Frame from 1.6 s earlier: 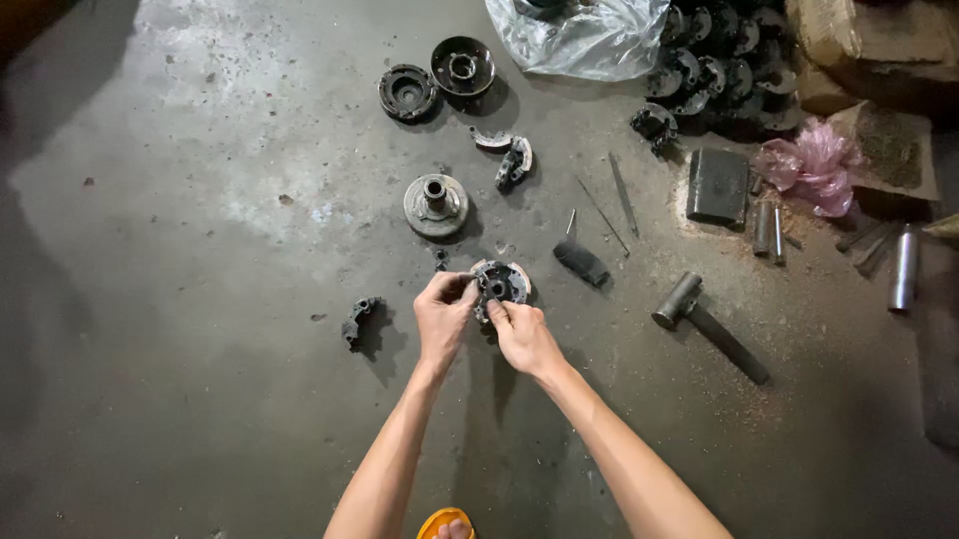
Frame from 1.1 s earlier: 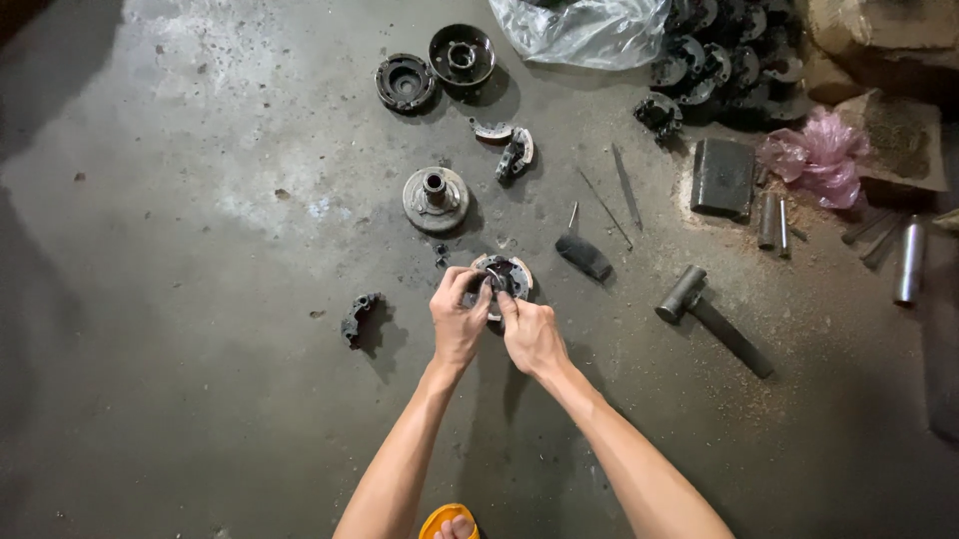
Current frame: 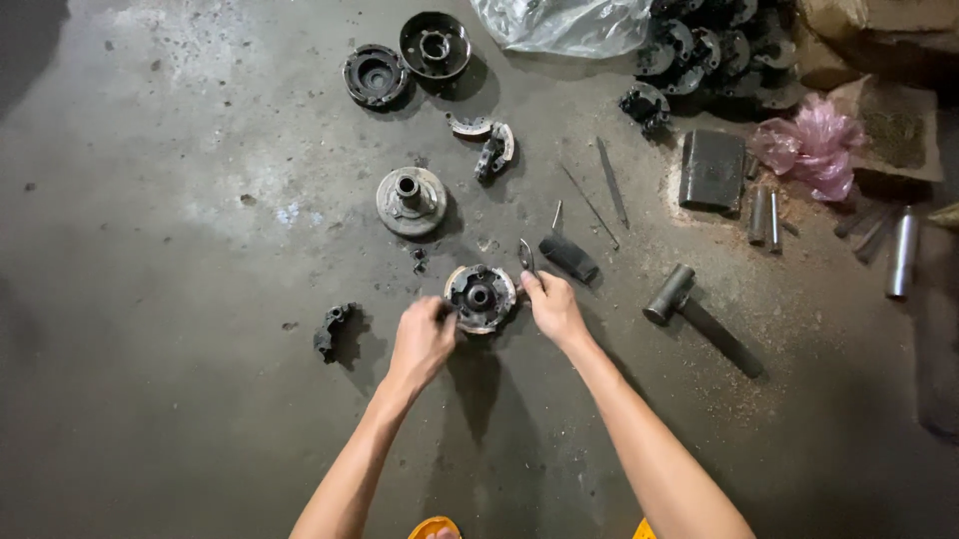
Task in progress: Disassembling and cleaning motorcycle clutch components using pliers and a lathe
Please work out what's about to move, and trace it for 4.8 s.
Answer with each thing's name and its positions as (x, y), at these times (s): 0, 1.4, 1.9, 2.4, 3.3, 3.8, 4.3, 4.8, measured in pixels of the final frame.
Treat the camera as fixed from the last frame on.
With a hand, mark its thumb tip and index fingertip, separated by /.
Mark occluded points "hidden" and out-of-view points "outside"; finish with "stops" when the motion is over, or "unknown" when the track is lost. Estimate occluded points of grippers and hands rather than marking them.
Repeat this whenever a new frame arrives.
metal pliers: (527, 264) (507, 287) (513, 285) stops
left hand: (455, 316)/(452, 315) (475, 275)/(480, 263) stops
right hand: (526, 276)/(524, 295) (506, 271)/(507, 287) (508, 268)/(517, 286) (503, 279)/(519, 288) stops

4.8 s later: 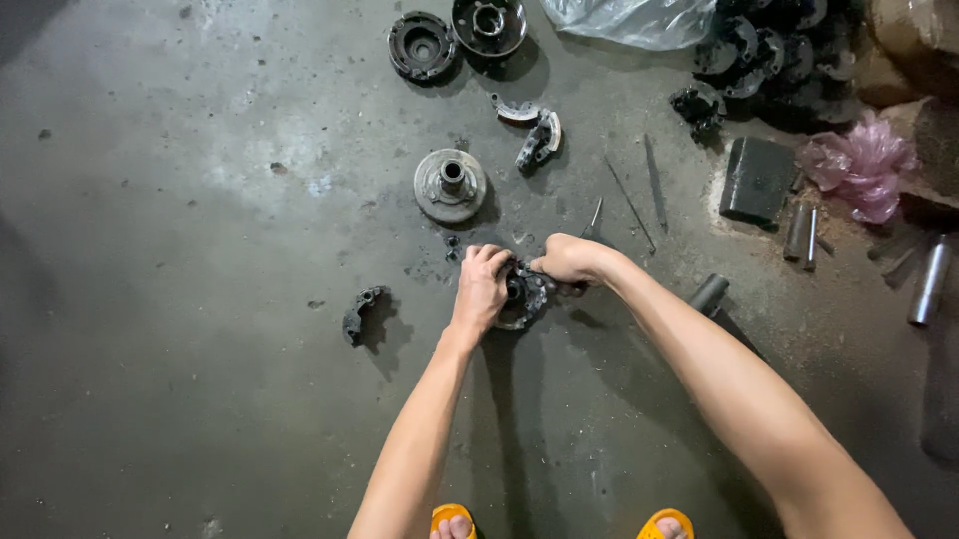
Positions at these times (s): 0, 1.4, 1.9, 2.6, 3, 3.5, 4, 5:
metal pliers: (548, 279) hidden hidden hidden (545, 228) (548, 211) (565, 216) (569, 282)
left hand: (509, 269)/(516, 260) (514, 334)/(493, 270) (513, 333)/(494, 269) (512, 334)/(494, 268) (510, 333)/(493, 268) (506, 333)/(492, 266) (513, 329)/(495, 262) (431, 256)/(425, 243)
right hand: (536, 269)/(553, 284) (542, 233)/(545, 251) (532, 263)/(542, 276) (538, 243)/(540, 260) (546, 226)/(545, 247) (551, 224)/(545, 243) (562, 231)/(554, 250) (563, 286)/(543, 305)

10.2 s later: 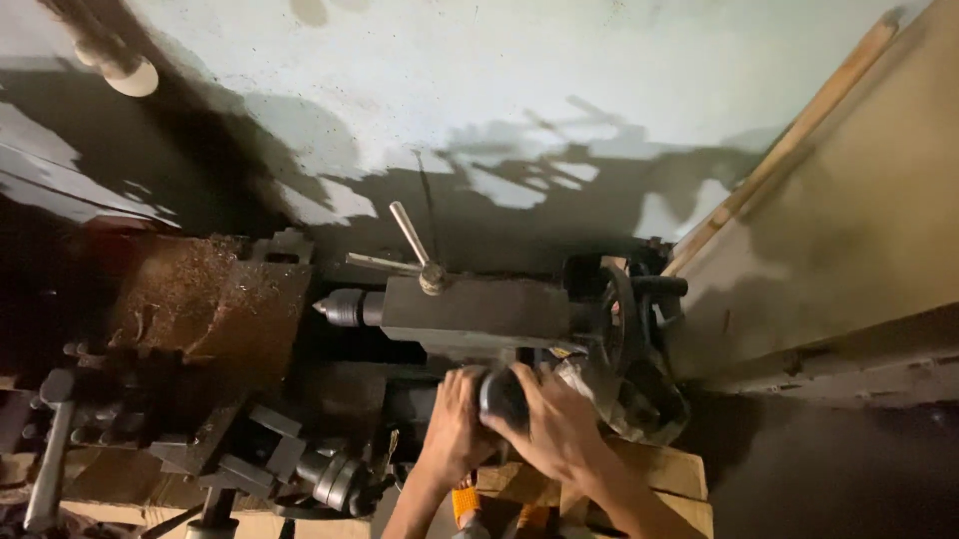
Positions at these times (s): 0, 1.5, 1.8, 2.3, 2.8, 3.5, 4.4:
small clear jar: (496, 407) (422, 325) (421, 321) (421, 318) (408, 325) (424, 324) (450, 324)
blue jar lid: (503, 394) hidden (467, 315) stops
crumpled plastic wad: hidden hidden (449, 285) (468, 303) stops
left hand: (495, 431)/(488, 376) (450, 349)/(408, 303) (451, 347)/(406, 300) (438, 337)/(402, 295) (441, 345)/(403, 299) (454, 340)/(421, 293) (476, 341)/(452, 290)
right hand: (488, 416)/(513, 360) (433, 327)/(434, 317) (459, 288)/(470, 286) (467, 317)/(479, 298) (418, 317)/(418, 325) (435, 314)/(431, 320) (467, 313)/(474, 316)

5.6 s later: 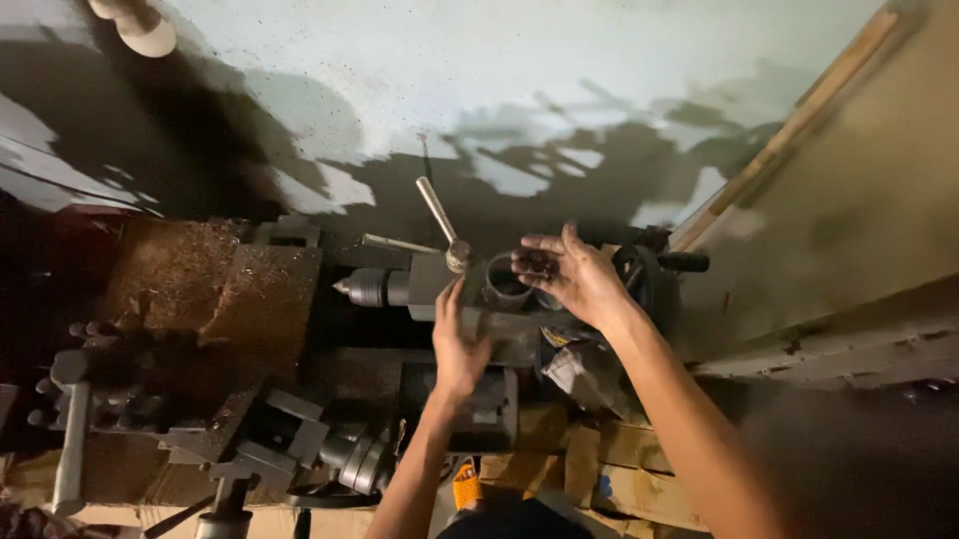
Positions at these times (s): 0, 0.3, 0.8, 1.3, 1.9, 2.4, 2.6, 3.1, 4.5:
small clear jar: (506, 283) (506, 283) (506, 283) (506, 283) (515, 287) (496, 290) (495, 289) (518, 288) (531, 290)
blue jar lid: (522, 269) (522, 269) (522, 269) (522, 269) (533, 282) (541, 290) (543, 284) (548, 270) (532, 281)
crumpled plastic wad: (513, 259) (513, 259) (513, 259) (567, 278) (521, 283) (506, 290) (506, 290) (506, 290) hidden
handful of small dark parts: (536, 265) (516, 276) hidden hidden hidden hidden hidden hidden hidden
left hand: (491, 320)/(465, 272) (479, 317)/(488, 302) (455, 341)/(469, 338) (520, 315)/(486, 290) (538, 317)/(508, 273) (508, 321)/(474, 284) (510, 320)/(474, 282) (532, 322)/(501, 279) (546, 309)/(519, 273)
right hand: (569, 222)/(525, 241) (527, 281)/(515, 259) (577, 289)/(585, 245) (567, 288)/(575, 270) (531, 283)/(531, 286) (548, 324)/(548, 267) (547, 312)/(542, 260) (520, 299)/(534, 237) (548, 300)/(513, 265)

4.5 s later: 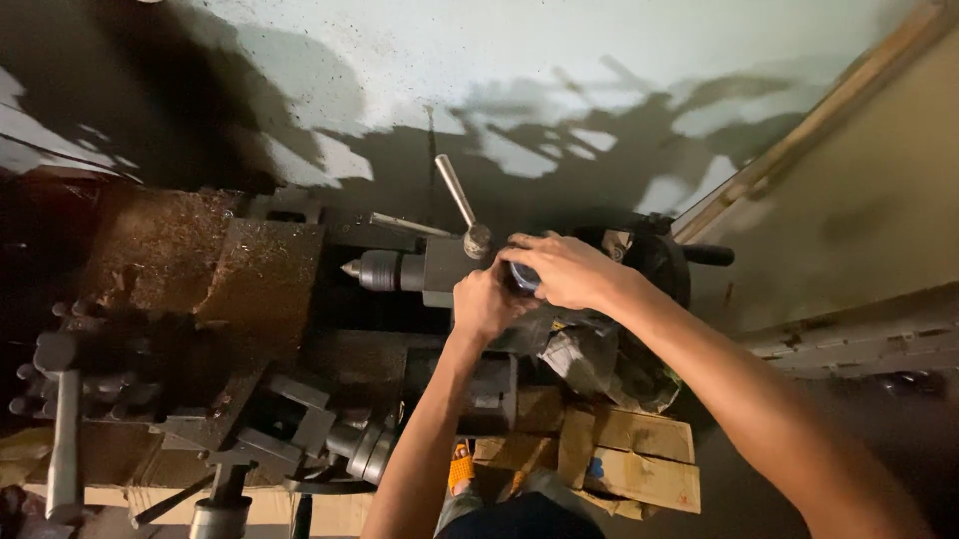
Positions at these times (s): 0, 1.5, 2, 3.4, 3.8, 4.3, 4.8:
small clear jar: (520, 283) (536, 324) hidden hidden hidden hidden hidden
blue jar lid: (524, 271) (536, 309) hidden hidden hidden hidden hidden
right hand: (539, 291)/(504, 256) (545, 322)/(549, 287) unknown

